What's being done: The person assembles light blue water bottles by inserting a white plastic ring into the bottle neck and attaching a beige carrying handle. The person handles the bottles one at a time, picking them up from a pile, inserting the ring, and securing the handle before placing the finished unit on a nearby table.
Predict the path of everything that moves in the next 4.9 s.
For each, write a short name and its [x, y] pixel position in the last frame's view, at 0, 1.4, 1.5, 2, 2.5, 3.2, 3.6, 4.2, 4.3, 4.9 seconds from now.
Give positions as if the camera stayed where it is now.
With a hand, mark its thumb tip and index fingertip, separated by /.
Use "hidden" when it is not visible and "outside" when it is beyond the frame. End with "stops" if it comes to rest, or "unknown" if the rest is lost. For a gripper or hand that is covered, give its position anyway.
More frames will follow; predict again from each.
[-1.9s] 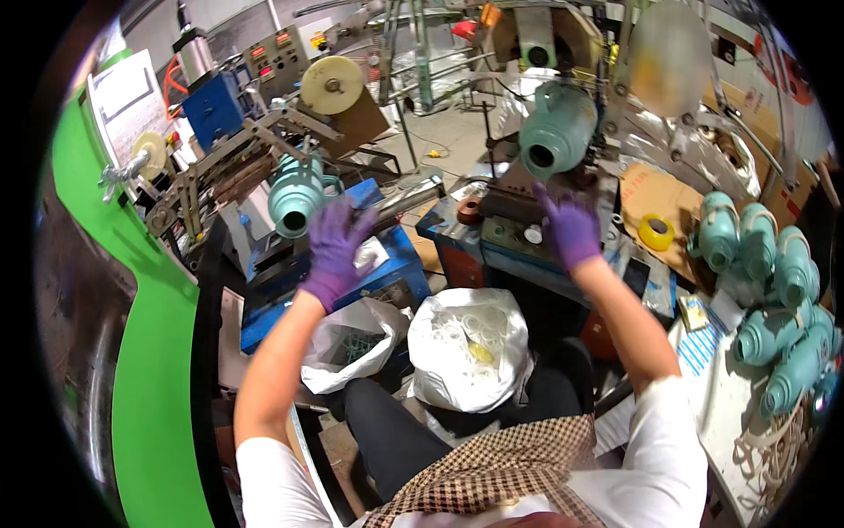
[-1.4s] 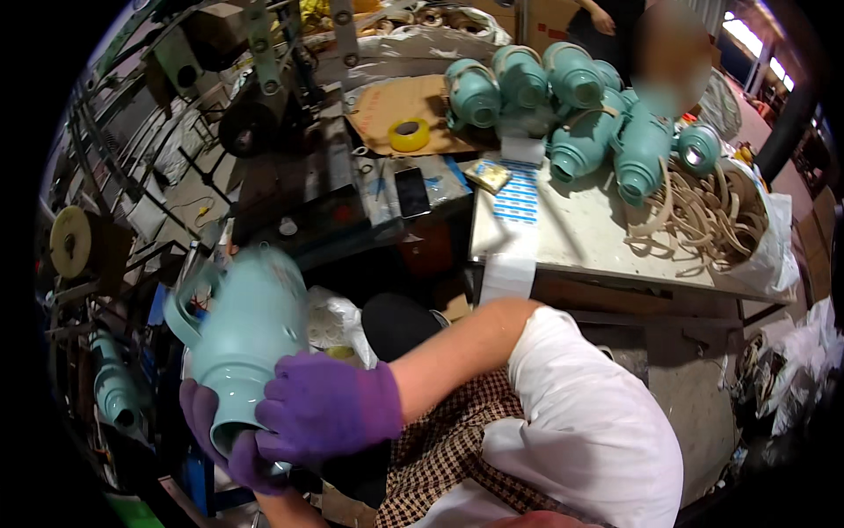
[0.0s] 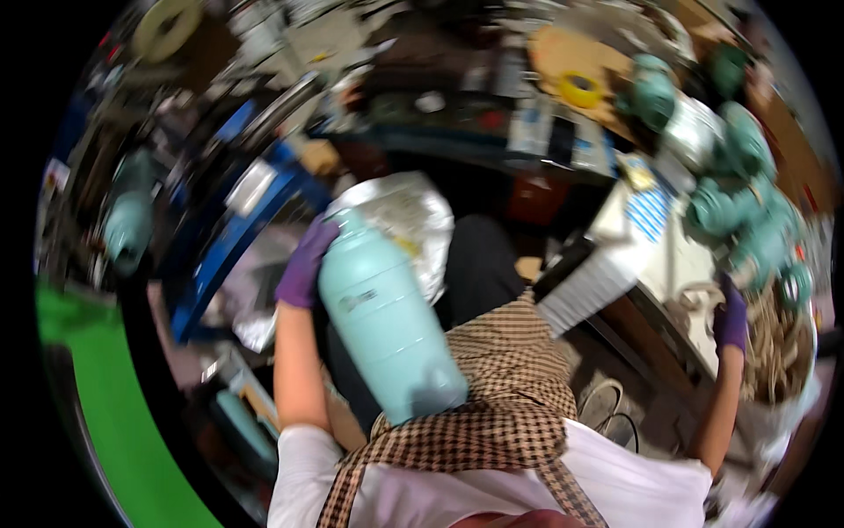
light blue bottle: [389, 317] [382, 314] [384, 316] [372, 330] [750, 172] [816, 249] [798, 243] hidden hidden hidden
light blue bottle: [129, 211] [129, 211] [129, 211] [129, 211] [136, 167] [294, 117] outside hidden hidden hidden
beige carrying handle: [692, 293] [313, 151] [316, 162] [489, 312] [763, 197] hidden hidden hidden hidden hidden
left hand: [334, 225]/[345, 216] [255, 246]/[282, 214] [257, 246]/[294, 206] [404, 371]/[400, 331] [163, 205]/[158, 156] [320, 222]/[281, 205] [427, 1]/[401, 10] [365, 237]/[379, 219] [291, 350]/[291, 331] [425, 398]/[416, 402]
right hand: [721, 300]/[721, 272] [387, 214]/[362, 177] [397, 211]/[367, 179] [397, 206]/[335, 210] [747, 267]/[746, 250] [794, 226]/[807, 225] [785, 287]/[779, 283] [686, 218]/[694, 203] [653, 211]/[661, 190] [457, 287]/[444, 269]

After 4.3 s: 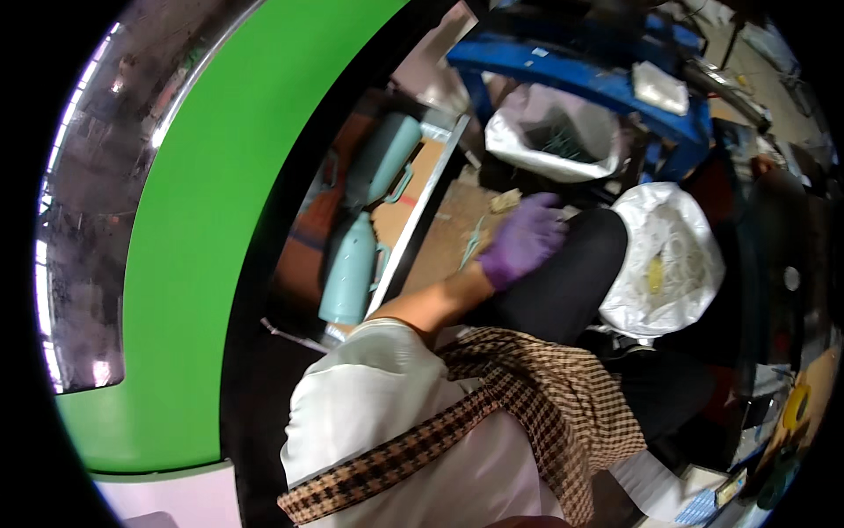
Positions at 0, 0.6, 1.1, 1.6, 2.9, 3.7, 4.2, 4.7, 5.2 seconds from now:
light blue bottle: [384, 160] [384, 160] [384, 160] [384, 160] [384, 160] [412, 149] [494, 179] [561, 217] [543, 206]
light blue plastic scraps: [472, 240] [472, 240] [473, 231] [492, 134] hidden hidden hidden hidden hidden
light blue plastic sprue: hidden hidden hidden hidden hidden hidden [483, 187] [567, 254] [585, 294]
left hand: [534, 204]/[554, 197] [494, 330]/[486, 320] [480, 271]/[476, 257] [501, 156]/[492, 153] [543, 152]/[534, 132] [404, 197]/[385, 188] [476, 222]/[473, 199] [561, 284]/[589, 228] [585, 307]/[612, 264]
right hand: [709, 514]/[721, 515] [660, 375]/[672, 354] [603, 364]/[608, 355] [615, 318]/[630, 244] [563, 315]/[577, 298] [603, 349]/[609, 335] [582, 273]/[602, 233] [588, 285]/[604, 260] [555, 302]/[572, 279]

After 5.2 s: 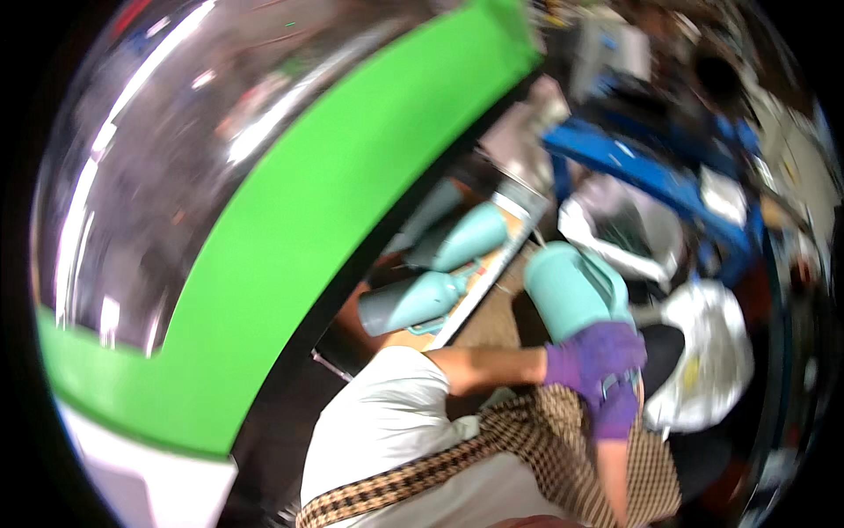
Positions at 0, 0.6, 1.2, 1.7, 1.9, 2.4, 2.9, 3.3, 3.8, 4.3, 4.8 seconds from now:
light blue bottle: [580, 301] [606, 229] [573, 315] [653, 339] [659, 358] [687, 378] [680, 375] [677, 370] [674, 366] [667, 336] [722, 97]
white plastic ring: hidden hidden [678, 344] [603, 347] [602, 352] hidden hidden hidden hidden hidden hidden
small blue and white sticker: hidden hidden hidden hidden hidden hidden hidden [740, 496] [706, 349] [704, 302] hidden
left hand: [611, 395]/[642, 357] [618, 269]/[611, 220] [585, 352]/[595, 306] [612, 371]/[632, 338] [609, 382]/[636, 348] [566, 435]/[579, 439] [581, 439]/[599, 450] [587, 437]/[600, 450] [569, 443]/[587, 459] [553, 367]/[556, 308] [696, 155]/[699, 115]
right hand: [584, 388]/[604, 369] [661, 378]/[669, 389] [664, 357]/[670, 344] [588, 360]/[589, 354] [589, 368]/[591, 359] unknown

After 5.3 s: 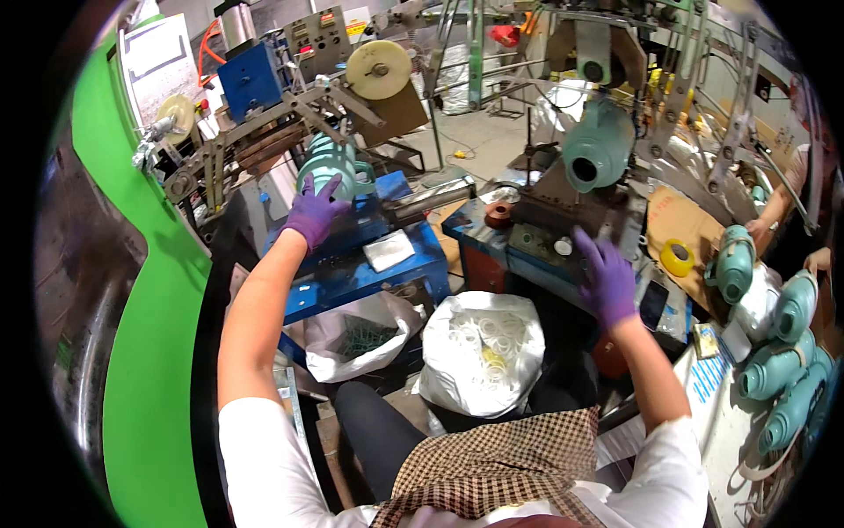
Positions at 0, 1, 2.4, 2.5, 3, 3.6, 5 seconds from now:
light blue bottle: [597, 145] [464, 396] [501, 404] [512, 399] [496, 396] [445, 397] [206, 430]
light blue bottle: [330, 169] [322, 193] stops
beige carrying handle: hidden [746, 485] [683, 380] [683, 387] [561, 251] [478, 246] [528, 474]
left hand: [328, 222]/[350, 205] [444, 291]/[451, 290] [470, 315]/[478, 316] [480, 313]/[487, 315] [478, 322]/[487, 315] [462, 319]/[477, 306] [461, 459]/[496, 443]
right hand: [580, 270]/[577, 235] [744, 484]/[756, 471] [714, 389]/[730, 374] [716, 389]/[724, 381] [604, 332]/[601, 322] [525, 326]/[540, 283] [584, 324]/[561, 308]

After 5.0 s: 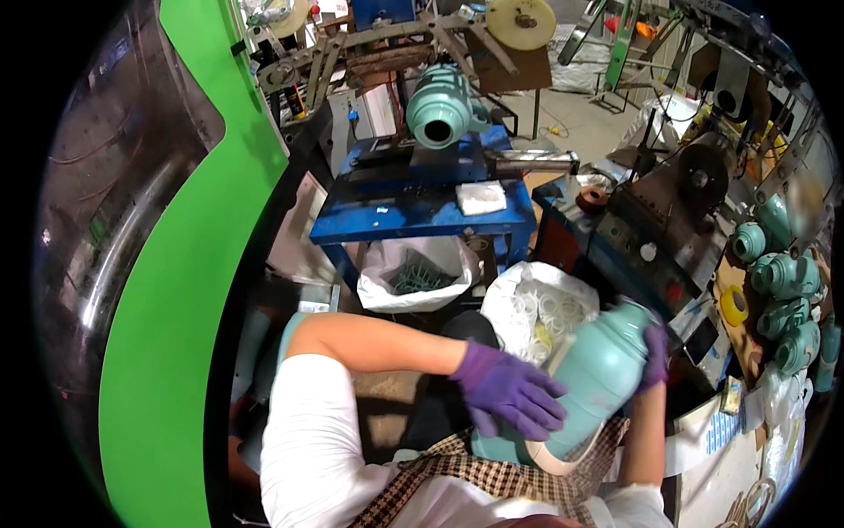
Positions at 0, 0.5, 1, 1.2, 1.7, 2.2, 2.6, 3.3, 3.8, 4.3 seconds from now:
light blue bottle: [584, 380] [789, 458] hidden hidden hidden hidden hidden hidden hidden hidden
light blue bottle: [442, 106] [451, 94] [539, 204] [701, 204] [707, 167] hidden hidden hidden hidden [691, 196]
light blue bottle: hidden hidden [284, 426] [284, 426] [284, 426] [284, 426] [275, 434] [304, 463] [440, 369] [434, 355]
light blue plastic sprue: hidden hidden hidden hidden hidden hidden hidden [297, 444] [449, 387] [471, 413]
left hand: [503, 430]/[543, 424] [448, 135]/[466, 118] [444, 248]/[447, 215] [627, 219]/[626, 198] [715, 209]/[716, 201] [326, 396]/[320, 388] [317, 399]/[313, 394] [313, 462]/[304, 431] [469, 394]/[464, 366] [472, 405]/[467, 381]
right hand: [654, 336]/[637, 312] [752, 499]/[756, 497] [716, 417]/[722, 402] [588, 441]/[591, 424] [612, 447]/[614, 441] [558, 425]/[554, 415] [521, 433]/[511, 424] [503, 434]/[493, 426] [457, 430]/[451, 395] [458, 436]/[459, 421]

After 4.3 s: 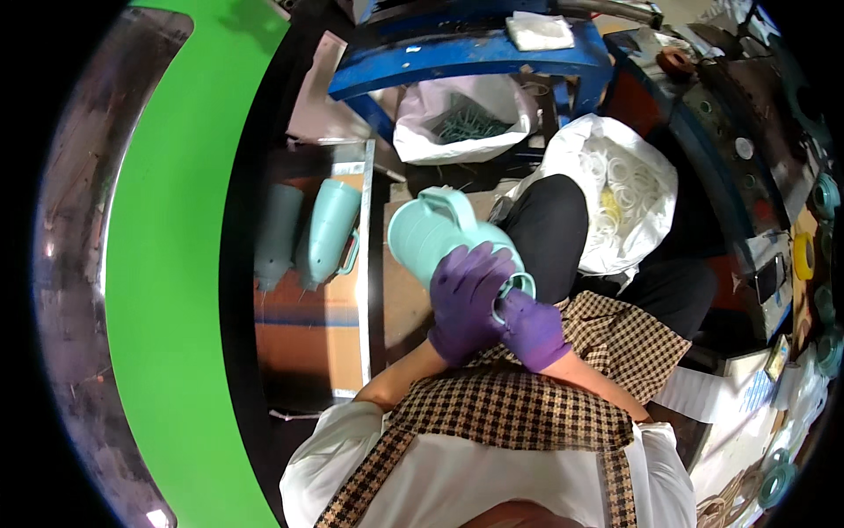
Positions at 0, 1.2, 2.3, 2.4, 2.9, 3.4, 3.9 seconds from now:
light blue bottle: [446, 244] [331, 345] [341, 314] [340, 316] [363, 280] [421, 249] [405, 245]
white plastic ring: hidden [559, 211] [514, 260] [516, 263] [524, 275] [534, 289] [546, 307]
left hand: [513, 288]/[507, 258] [495, 276]/[467, 232] [516, 271]/[512, 237] [514, 272]/[513, 238] [518, 267]/[521, 237] [536, 280]/[540, 246] [508, 256]/[494, 202]
right hand: [494, 320]/[497, 302] [574, 234]/[566, 218] [513, 274]/[508, 268] [514, 275]/[507, 270] [517, 278]/[508, 272] [529, 294]/[520, 284] [550, 329]/[534, 314]

